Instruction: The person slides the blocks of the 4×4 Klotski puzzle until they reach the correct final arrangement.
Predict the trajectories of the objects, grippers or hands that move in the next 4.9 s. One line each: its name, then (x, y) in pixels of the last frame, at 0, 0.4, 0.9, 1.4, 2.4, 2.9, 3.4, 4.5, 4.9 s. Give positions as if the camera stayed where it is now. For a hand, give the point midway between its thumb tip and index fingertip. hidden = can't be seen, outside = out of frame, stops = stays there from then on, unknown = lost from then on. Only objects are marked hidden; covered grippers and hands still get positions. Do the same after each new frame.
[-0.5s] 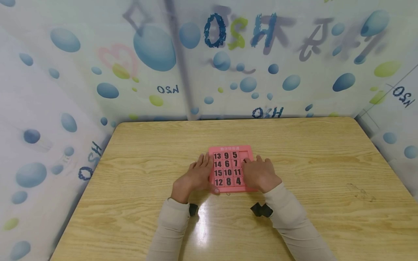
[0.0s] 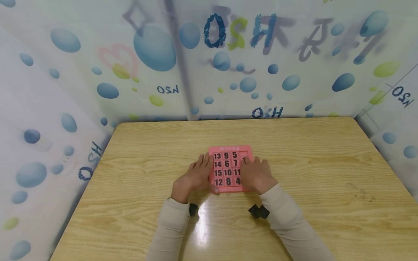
pink number 2 tile: hidden hidden hidden hidden (246, 172) (246, 170) (245, 166) (244, 162) (245, 162)
right hand: (239, 170) (239, 166) (238, 163) (238, 160) (243, 178) (244, 178) (243, 175) (241, 171) (245, 176)

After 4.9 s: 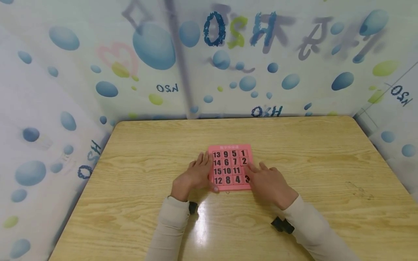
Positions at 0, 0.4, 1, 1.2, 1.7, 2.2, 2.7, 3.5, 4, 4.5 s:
pink number 3 tile: (247, 179) (247, 179) (247, 176) (246, 174) (246, 171) stops
pink number 4 tile: (238, 180) (238, 180) (238, 180) (238, 180) (238, 180) (238, 180) (239, 179) (242, 179) (247, 179) (247, 179)
right hand: (244, 174) (246, 188) (247, 187) (246, 185) (246, 181) (245, 179) (237, 186) (240, 189) (243, 189) (244, 187)

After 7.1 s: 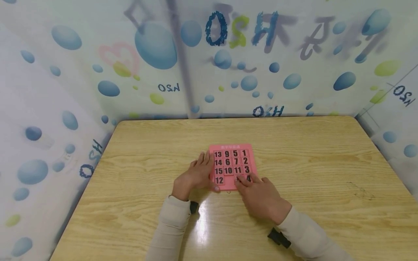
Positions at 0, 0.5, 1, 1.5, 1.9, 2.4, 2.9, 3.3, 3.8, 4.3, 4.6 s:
pink number 12 tile: (219, 181) (219, 181) (219, 181) (222, 181) (226, 181) (229, 181) hidden hidden hidden hidden hidden
right hand: (234, 188) (226, 186) (220, 190) (223, 189) (227, 189) (227, 188) (220, 183) stops

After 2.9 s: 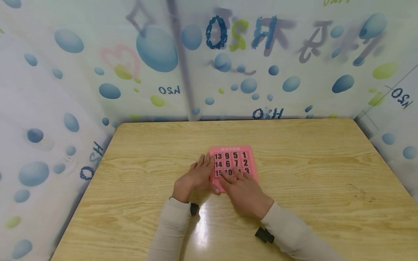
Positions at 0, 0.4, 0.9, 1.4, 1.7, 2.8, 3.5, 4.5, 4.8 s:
pink number 15 tile: (219, 173) (219, 174) (219, 174) (219, 175) (218, 175) (219, 182) stops
pink number 14 tile: (218, 165) (218, 165) (218, 165) (218, 165) (218, 165) (218, 165) (218, 165) (219, 172) (219, 173)
right hand: (221, 184) (219, 183) (219, 184) (218, 184) (218, 185) (219, 187) (216, 172) (216, 179) (217, 181)

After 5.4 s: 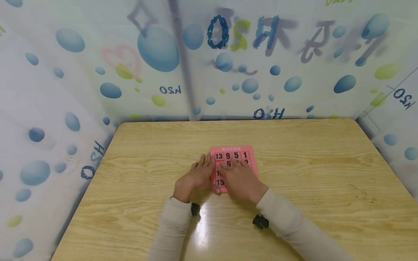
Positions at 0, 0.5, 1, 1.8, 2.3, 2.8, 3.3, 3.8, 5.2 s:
pink number 9 tile: (228, 156) (228, 156) (228, 156) (228, 156) (227, 156) (225, 155) (221, 156) stops
right hand: (217, 175) (215, 166) (213, 169) (216, 174) (222, 165) (219, 164) (214, 164) (215, 164) (226, 164)

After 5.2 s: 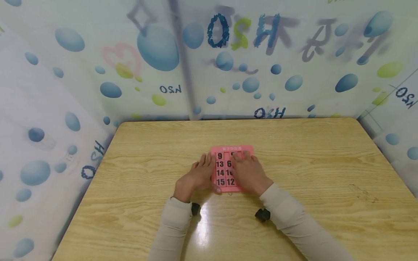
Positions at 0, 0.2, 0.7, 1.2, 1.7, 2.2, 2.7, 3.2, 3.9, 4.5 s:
pink number 1 tile: (246, 155) (246, 155) (246, 155) (246, 155) (245, 154) (240, 155) stops
right hand: (227, 164) (225, 164) (222, 164) (234, 161) (240, 162) (234, 163) (232, 163) (242, 170) (241, 165) (241, 162)

